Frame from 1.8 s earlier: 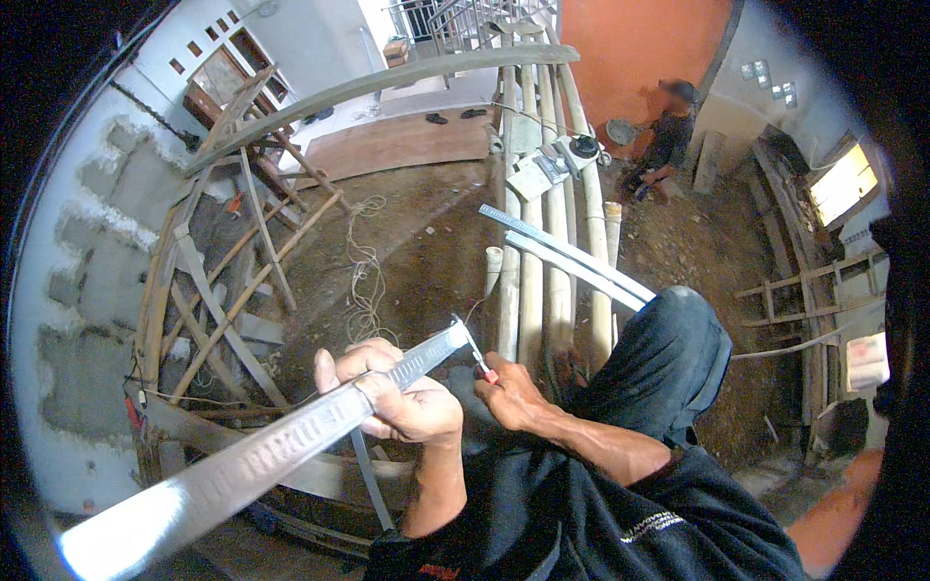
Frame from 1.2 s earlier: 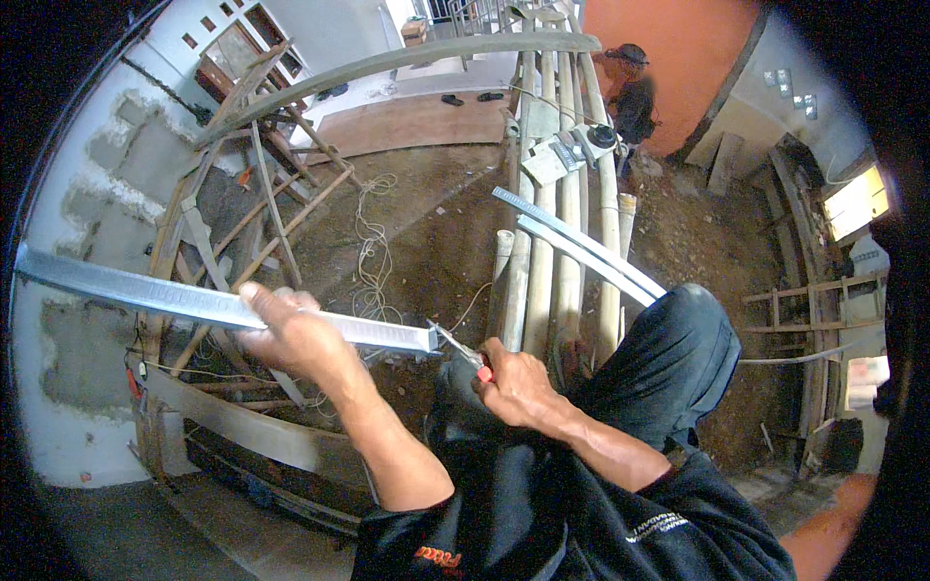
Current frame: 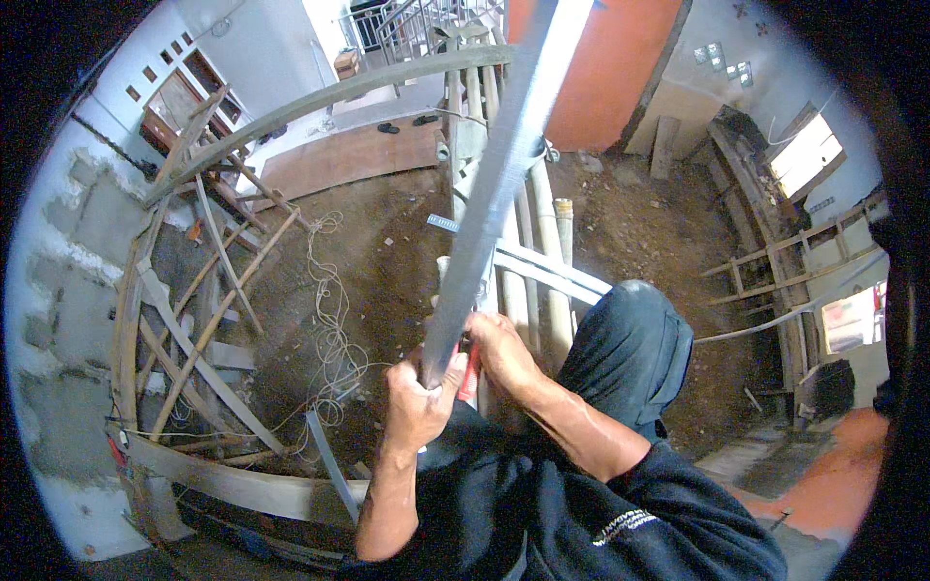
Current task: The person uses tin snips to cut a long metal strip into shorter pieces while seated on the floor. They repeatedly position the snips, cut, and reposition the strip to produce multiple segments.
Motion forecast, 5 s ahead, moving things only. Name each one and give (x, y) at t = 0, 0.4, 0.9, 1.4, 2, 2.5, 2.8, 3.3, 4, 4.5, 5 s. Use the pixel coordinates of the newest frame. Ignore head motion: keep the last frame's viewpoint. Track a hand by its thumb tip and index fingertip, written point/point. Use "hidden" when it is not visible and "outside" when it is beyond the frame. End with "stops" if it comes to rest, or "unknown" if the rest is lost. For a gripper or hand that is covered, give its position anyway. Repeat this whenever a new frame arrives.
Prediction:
red-handled tin snips: (471, 363) (452, 301) (477, 293) (447, 392) (451, 391) (457, 395) (507, 332) (489, 377) (498, 380) (515, 382) (662, 317)
silver metal channel strip: (491, 196) (340, 188) (247, 240) (263, 450) (277, 463) (252, 470) (213, 425) (377, 472) (359, 473) (352, 472) (342, 452)
left hand: (459, 359)/(453, 357) (419, 348)/(418, 345) (363, 337)/(371, 328) (277, 410)/(296, 398) (308, 421)/(316, 406) (268, 439)/(283, 420) (235, 417)/(249, 427) (417, 520)/(397, 525) (410, 517)/(389, 521) (413, 511)/(391, 512) (471, 367)/(462, 358)
right hand: (458, 303)/(444, 346) (449, 306)/(456, 334) (462, 326)/(444, 307) (453, 422)/(454, 394) (453, 420)/(461, 400) (460, 421)/(468, 413) (499, 373)/(498, 349) (490, 402)/(475, 380) (497, 414)/(486, 378) (515, 409)/(495, 375) (670, 334)/(617, 307)

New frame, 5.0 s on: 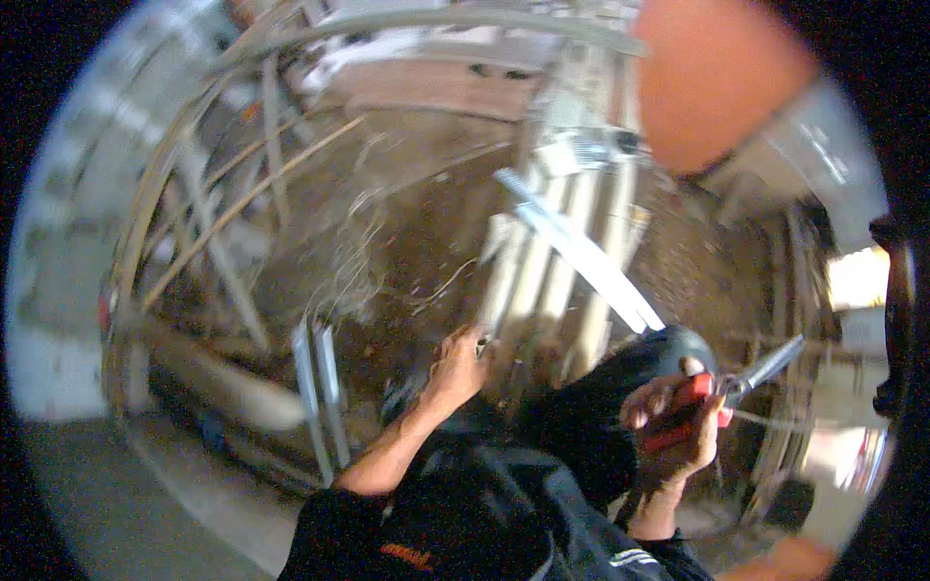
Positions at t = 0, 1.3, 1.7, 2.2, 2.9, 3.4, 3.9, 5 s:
red-handled tin snips: (718, 392) (748, 396) (727, 357) (547, 343) (472, 396) (489, 401) (511, 366) (619, 409)
silver metal channel strip: (581, 240) (606, 213) (533, 241) (343, 249) (320, 267) (296, 252) (324, 248) (515, 309)
left hand: (496, 344)/(491, 330) (604, 210)/(631, 202) (499, 231)/(478, 197) (341, 232)/(356, 221) (295, 245)/(326, 243) (300, 247)/(330, 273) (322, 217)/(365, 223) (567, 346)/(550, 315)
right hand: (718, 413)/(680, 360) (711, 379)/(718, 372) (649, 331)/(699, 311) (477, 377)/(515, 339) (455, 428)/(468, 403) (475, 422)/(485, 410) (516, 391)/(522, 370) (634, 430)/(634, 418)

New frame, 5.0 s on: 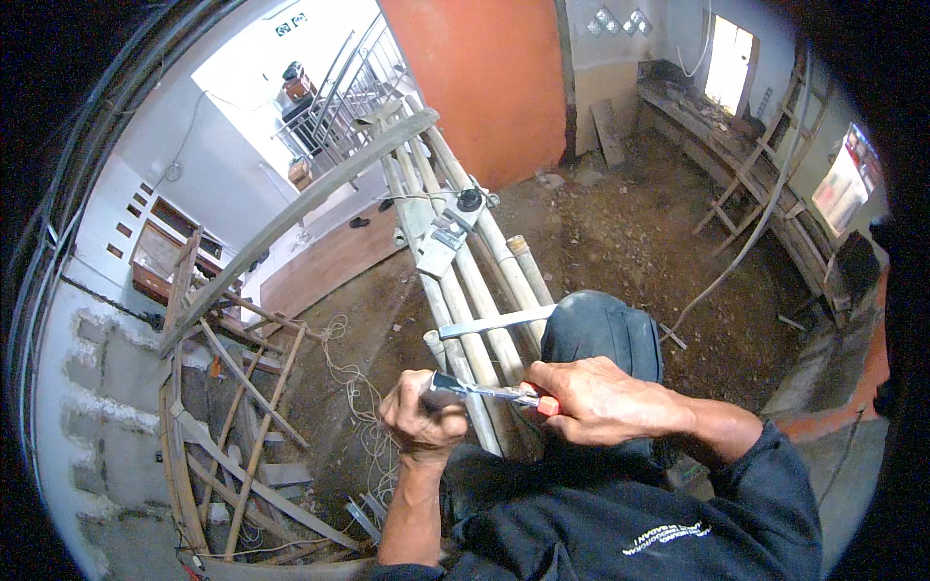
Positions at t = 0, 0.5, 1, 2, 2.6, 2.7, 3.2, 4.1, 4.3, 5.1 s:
red-handled tin snips: (520, 398) (506, 376) (512, 375) (526, 347) (523, 344) (524, 343) (515, 344) (528, 320) (522, 307) (518, 301)
silver metal channel strip: (436, 392) (421, 376) (443, 381) (445, 367) (437, 373) (445, 373) (450, 374) (451, 389) (456, 372) (452, 365)
left hand: (453, 390)/(431, 382) (439, 394)/(434, 377) (455, 373)/(446, 366) (465, 350)/(453, 345) (460, 353)/(446, 358) (464, 353)/(451, 356) (473, 360)/(455, 353) (468, 347)/(474, 345) (478, 330)/(474, 340) (459, 320)/(476, 321)
right hand: (539, 402)/(546, 393) (522, 383)/(534, 371) (539, 389)/(543, 375) (553, 362)/(566, 353) (543, 354)/(558, 349) (544, 353)/(560, 347) (533, 356)/(549, 348) (555, 335)/(550, 316) (537, 320)/(543, 301) (533, 310)/(540, 300)

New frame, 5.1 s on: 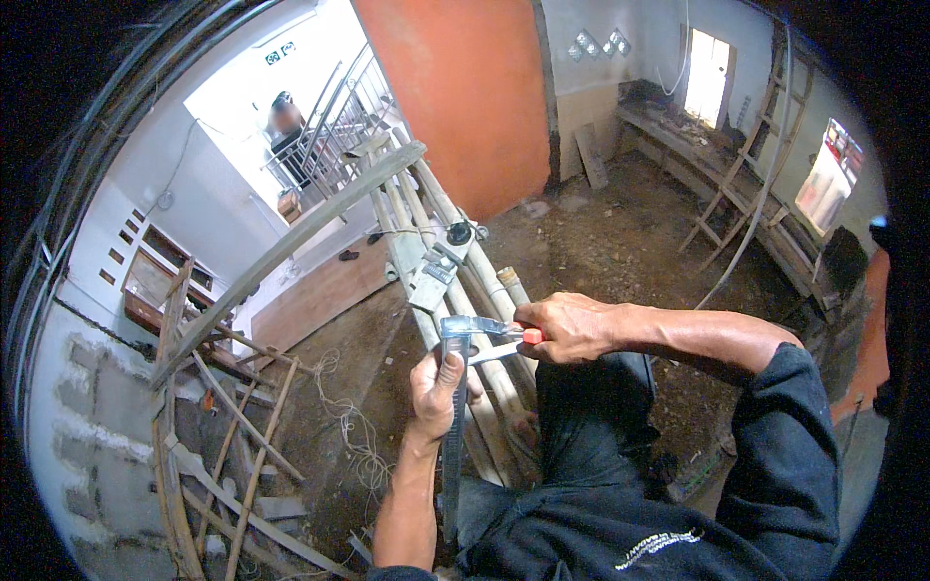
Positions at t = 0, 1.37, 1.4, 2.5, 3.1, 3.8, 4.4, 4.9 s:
red-handled tin snips: (513, 334) (509, 334) (508, 334) (489, 351) (505, 363) (503, 352) (529, 306) (531, 311)
silver metal channel strip: (452, 399) (450, 405) (448, 405) (419, 426) (444, 413) (442, 410) (405, 411) (320, 392)
left hand: (457, 356)/(473, 356) (448, 370)/(465, 364) (447, 370)/(465, 364) (418, 392)/(438, 391) (456, 388)/(460, 392) (446, 383)/(463, 406) (470, 393)/(450, 376) (354, 403)/(300, 371)
right hand: (528, 343)/(534, 333) (529, 350)/(538, 337) (529, 351)/(538, 337) (520, 363)/(506, 348) (532, 376)/(528, 364) (528, 347)/(526, 327) (495, 369)/(508, 331) (476, 379)/(489, 346)

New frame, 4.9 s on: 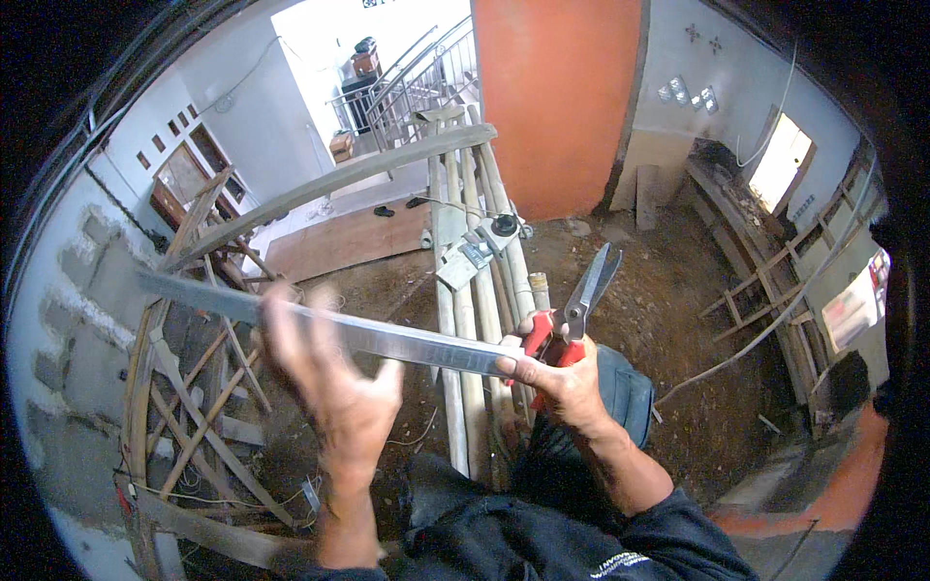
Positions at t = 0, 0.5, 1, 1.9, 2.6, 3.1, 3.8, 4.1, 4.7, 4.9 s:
red-handled tin snips: (573, 320) (490, 448) (473, 469) (475, 473) (477, 472) (475, 470) (474, 471) (473, 471) (471, 480) (480, 478)
silver metal channel strip: (341, 330) (288, 359) (310, 353) (311, 352) (311, 351) (319, 347) (314, 351) (311, 351) (307, 364) (296, 372)
left hand: (370, 352)/(331, 302) (293, 374)/(332, 355) (315, 370)/(353, 359) (318, 367)/(357, 357) (302, 362)/(332, 345) (313, 365)/(346, 347) (307, 371)/(343, 351) (307, 374)/(342, 351) (292, 372)/(329, 359) (278, 376)/(317, 361)
right hand: (500, 367)/(521, 339) (476, 474)/(478, 464) (468, 491)/(479, 480) (476, 492)/(471, 489) (473, 496)/(476, 486) (468, 489)/(472, 486) (472, 490)/(468, 492) (469, 492)/(469, 495) (471, 497)/(478, 484) (478, 497)/(484, 485)

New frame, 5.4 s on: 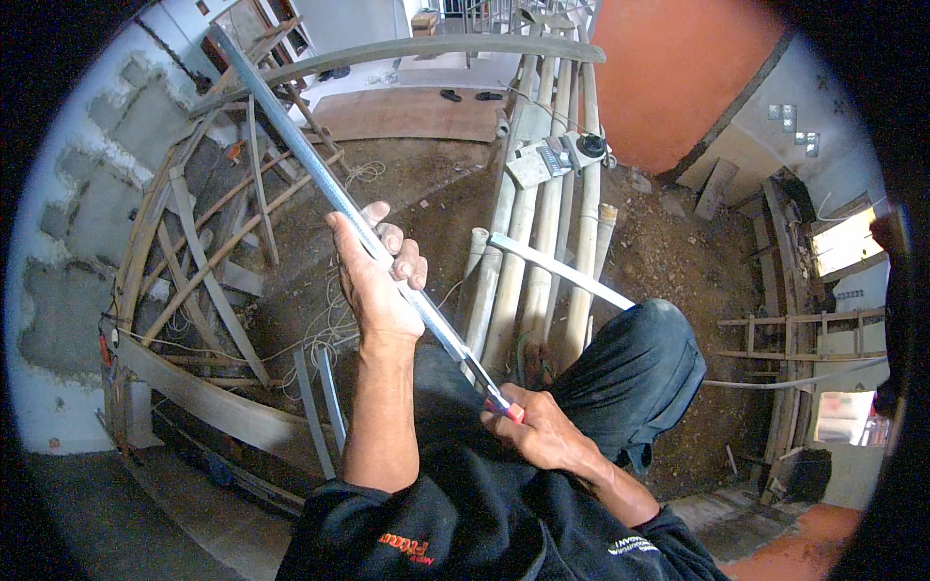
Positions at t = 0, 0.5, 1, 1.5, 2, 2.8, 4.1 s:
silver metal channel strip: (356, 221) (359, 217) (355, 214) (352, 216) (348, 217) (348, 218) (354, 198)

